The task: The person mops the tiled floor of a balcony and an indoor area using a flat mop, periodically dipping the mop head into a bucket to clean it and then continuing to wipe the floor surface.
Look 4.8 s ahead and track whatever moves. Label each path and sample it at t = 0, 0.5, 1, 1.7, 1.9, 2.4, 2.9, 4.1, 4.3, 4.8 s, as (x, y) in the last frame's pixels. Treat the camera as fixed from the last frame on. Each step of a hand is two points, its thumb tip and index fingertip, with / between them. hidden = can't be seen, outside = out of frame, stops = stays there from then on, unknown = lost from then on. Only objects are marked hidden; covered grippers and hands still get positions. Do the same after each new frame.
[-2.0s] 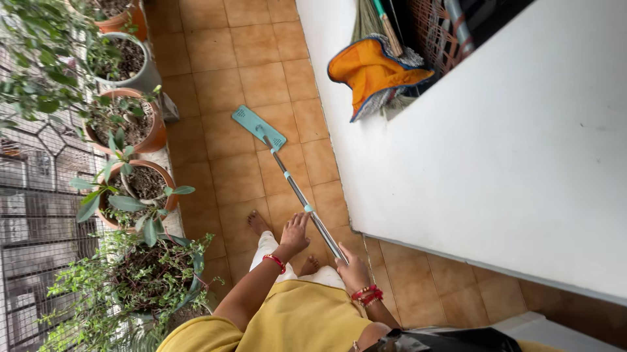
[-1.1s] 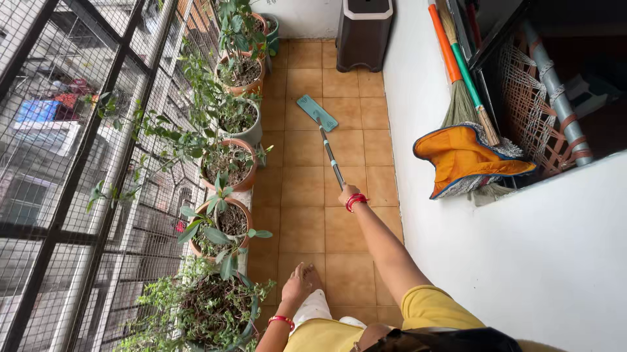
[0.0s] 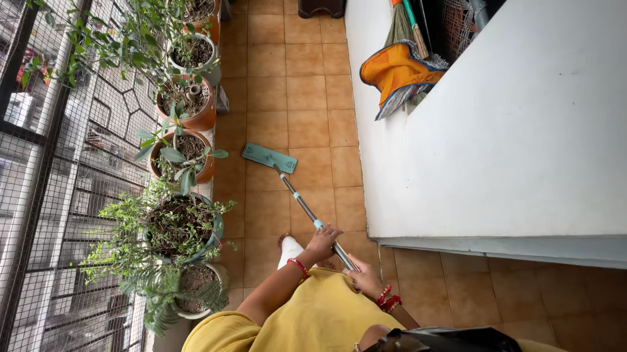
teal flat mop with steel handle: (297, 197) (277, 157) (266, 169) (246, 164) (241, 157) (255, 193) (257, 212) (274, 176) (258, 150) (286, 161)
left hand: (337, 245)/(346, 228) (316, 221)/(322, 209) (315, 225)/(308, 222) (284, 236)/(283, 228) (275, 219)/(273, 210) (305, 225)/(298, 225) (299, 244)/(293, 235) (304, 220)/(290, 195) (279, 214)/(271, 182) (315, 212)/(319, 190)
right hand: (348, 274)/(346, 255) (306, 218)/(306, 209) (314, 236)/(312, 221) (283, 229)/(287, 218) (273, 217)/(274, 202) (311, 251)/(305, 234) (309, 267)/(301, 256) (298, 243)/(296, 226) (270, 212)/(270, 198) (316, 222)/(316, 214)

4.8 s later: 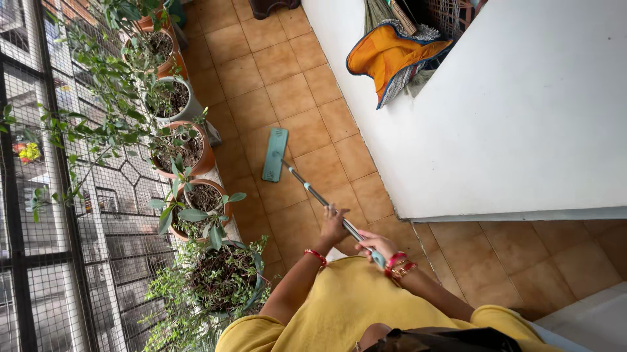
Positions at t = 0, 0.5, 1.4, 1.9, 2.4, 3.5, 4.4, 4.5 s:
teal flat mop with steel handle: (308, 187) (317, 167) (452, 242) outside outside outside outside outside
left hand: (354, 228)/(350, 205) (343, 209)/(339, 206) (452, 247)/(442, 248) (589, 336)/(586, 326) outside outside outside outside
right hand: (361, 240)/(356, 229) (345, 233)/(342, 236) (611, 317)/(552, 284) outside outside outside outside outside

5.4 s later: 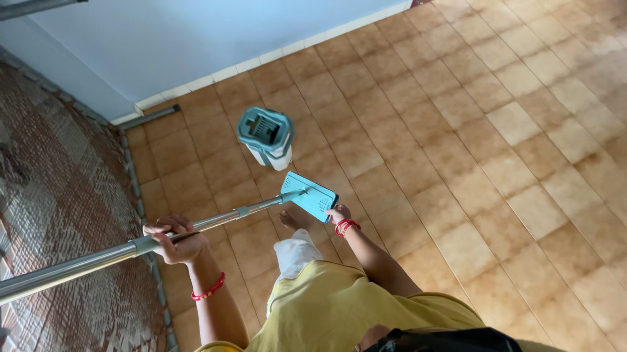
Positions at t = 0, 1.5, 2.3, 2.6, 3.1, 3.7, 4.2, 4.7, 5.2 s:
teal flat mop with steel handle: (211, 223) (211, 67) (234, 14) (232, 6) (245, 22) (245, 62) (231, 7) (239, 51) (245, 37)
left hand: (152, 237)/(164, 229) (229, 51)/(233, 60) (254, 89)/(242, 96) (247, 113)/(244, 120) (235, 124)/(234, 130) (232, 126)/(231, 132) (230, 140)/(229, 147) (224, 128)/(223, 133) (225, 129)/(225, 136)
right hand: (320, 206)/(326, 207) (254, 69)/(260, 75) (225, 21)/(240, 31) (221, 15)/(231, 22) (231, 33)/(243, 39) (231, 68)/(240, 74) (215, 21)/(229, 26) (226, 61)/(236, 67) (228, 46)/(240, 52)

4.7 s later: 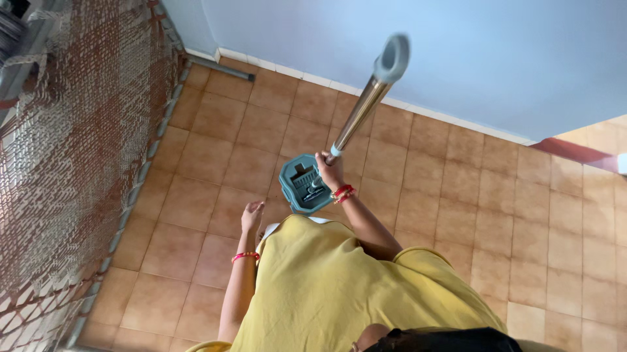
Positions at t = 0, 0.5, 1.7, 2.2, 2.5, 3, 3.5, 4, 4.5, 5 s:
teal flat mop with steel handle: (335, 154) (350, 157) (341, 156) (330, 121) (318, 114) (332, 102) (345, 84) (377, 63) (366, 98) (317, 137)
left hand: (264, 200)/(261, 198) (266, 199)/(262, 198) (261, 204)/(258, 203) (287, 186)/(286, 186) (317, 163)/(309, 153) (319, 146)/(316, 136) (324, 132)/(320, 121) (368, 88)/(356, 42) (393, 113)/(372, 90) (324, 144)/(315, 137)
right hand: (316, 153)/(320, 166) (327, 152)/(334, 166) (322, 148)/(325, 162) (313, 90)/(324, 113) (300, 79)/(311, 100) (323, 44)/(333, 66) (349, 15)/(354, 40) (354, 66)/(356, 81) (335, 123)/(330, 126) (315, 137)/(304, 138)

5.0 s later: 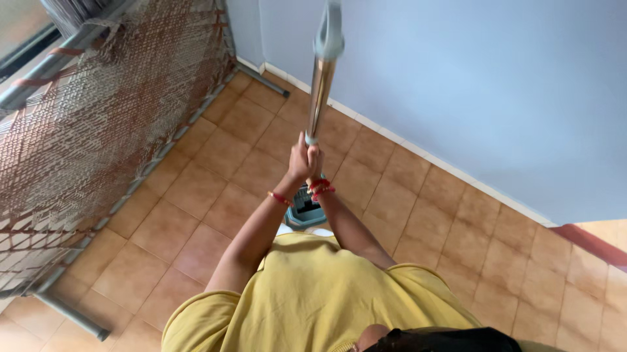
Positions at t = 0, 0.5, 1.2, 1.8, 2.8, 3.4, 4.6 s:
teal flat mop with steel handle: (312, 137) (342, 109) (167, 279) outside outside outside outside
left hand: (316, 142)/(311, 137) (277, 182)/(263, 171) (189, 302)/(169, 299) outside outside outside outside
right hand: (311, 136)/(302, 136) (341, 64)/(346, 80) (137, 262)/(160, 258) outside outside unknown

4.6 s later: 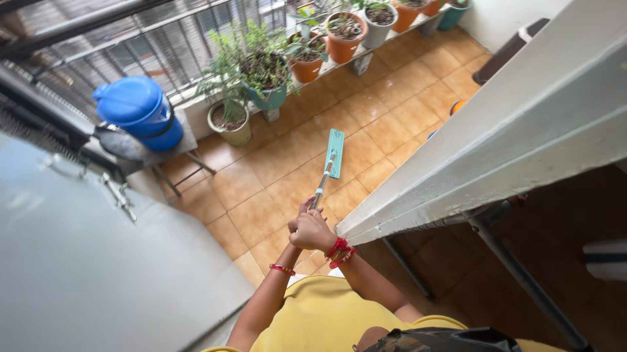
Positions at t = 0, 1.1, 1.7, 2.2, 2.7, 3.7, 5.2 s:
teal flat mop with steel handle: (320, 191) (343, 122) (333, 141) (311, 183) (312, 103) (284, 127) (317, 141)
left hand: (312, 208)/(314, 194) (267, 227)/(263, 220) (292, 221)/(291, 214) (298, 227)/(297, 221) (256, 226)/(252, 222) (255, 240)/(252, 236) (260, 240)/(257, 237)
right hand: (295, 235)/(296, 234) (333, 151)/(333, 151) (327, 185)/(329, 180) (325, 241)/(329, 236) (314, 120)/(310, 124) (273, 175)/(287, 157) (318, 175)/(319, 179)

